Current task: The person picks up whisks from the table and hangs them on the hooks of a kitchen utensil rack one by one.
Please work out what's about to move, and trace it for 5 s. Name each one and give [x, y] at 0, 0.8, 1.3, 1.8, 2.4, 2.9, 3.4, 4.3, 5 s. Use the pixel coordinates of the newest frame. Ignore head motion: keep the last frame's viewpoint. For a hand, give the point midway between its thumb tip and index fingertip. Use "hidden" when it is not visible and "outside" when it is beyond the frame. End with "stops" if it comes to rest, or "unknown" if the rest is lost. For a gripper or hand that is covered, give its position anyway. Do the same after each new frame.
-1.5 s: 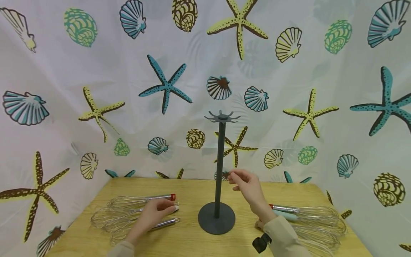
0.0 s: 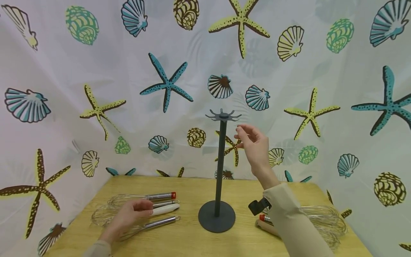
small steel whisk: [146, 226] [146, 226] [146, 226] [146, 226] [146, 226] [147, 228] [147, 228] [155, 221] [166, 202]
left hand: [149, 200] [152, 204] [154, 207] [155, 211] [154, 212] [153, 213] [150, 216] [157, 209] [165, 192]
right hand: [224, 128] [223, 119] [223, 116] stops

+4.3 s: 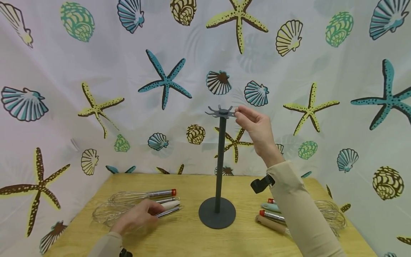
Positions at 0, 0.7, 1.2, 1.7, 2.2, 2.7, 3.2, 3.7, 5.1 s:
small steel whisk: [153, 218] [164, 198] [170, 190] [172, 187] [173, 184] [177, 178] [183, 172] [186, 166] [193, 152]
left hand: [157, 206] [165, 189] [168, 180] [169, 178] [169, 174] [173, 168] [179, 160] [182, 154] [188, 141]

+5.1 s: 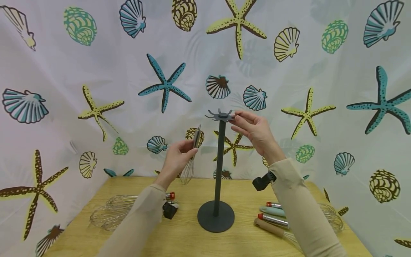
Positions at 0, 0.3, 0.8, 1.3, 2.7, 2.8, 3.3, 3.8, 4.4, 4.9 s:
small steel whisk: [193, 154] [193, 150] [197, 142] [198, 139] [205, 143] [205, 143] [209, 144] stops
left hand: [188, 144] [189, 140] [191, 134] [192, 130] [199, 133] [199, 133] [201, 134] [202, 136] [194, 148] [183, 162]

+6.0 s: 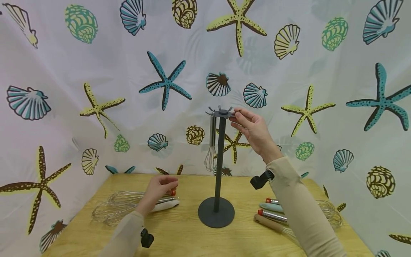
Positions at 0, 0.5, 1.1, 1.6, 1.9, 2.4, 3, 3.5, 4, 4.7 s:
white-handled whisk: [155, 208] [155, 208] [155, 208] [146, 213] [147, 214] [146, 215] [148, 215] [150, 212] [157, 202] [163, 188]
left hand: [170, 175] [166, 182] [159, 189] [156, 195] [156, 199] [155, 203] [155, 204] [157, 201] [164, 189] [167, 174]

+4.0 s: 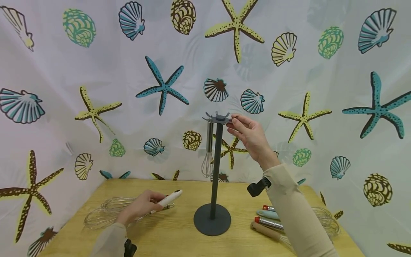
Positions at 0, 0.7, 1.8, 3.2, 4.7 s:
white-handled whisk: [152, 211] [161, 196] [168, 188] [182, 171] [188, 160]
left hand: [160, 195] [163, 179] [168, 170] [178, 154] [182, 146]

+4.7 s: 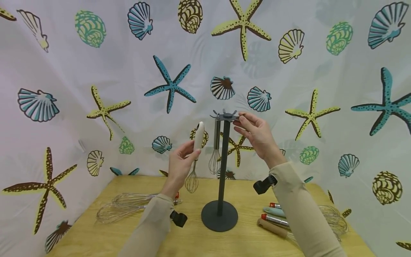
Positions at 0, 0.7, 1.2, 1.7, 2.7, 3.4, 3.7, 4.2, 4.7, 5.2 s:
white-handled whisk: [196, 157] [199, 153] [201, 150] [203, 150] [206, 149] [209, 150] [210, 150] [211, 148] [213, 147] [213, 146]
left hand: [189, 143] [191, 140] [193, 137] [195, 136] [199, 136] [201, 137] [202, 138] [203, 138] [205, 139] [204, 141]

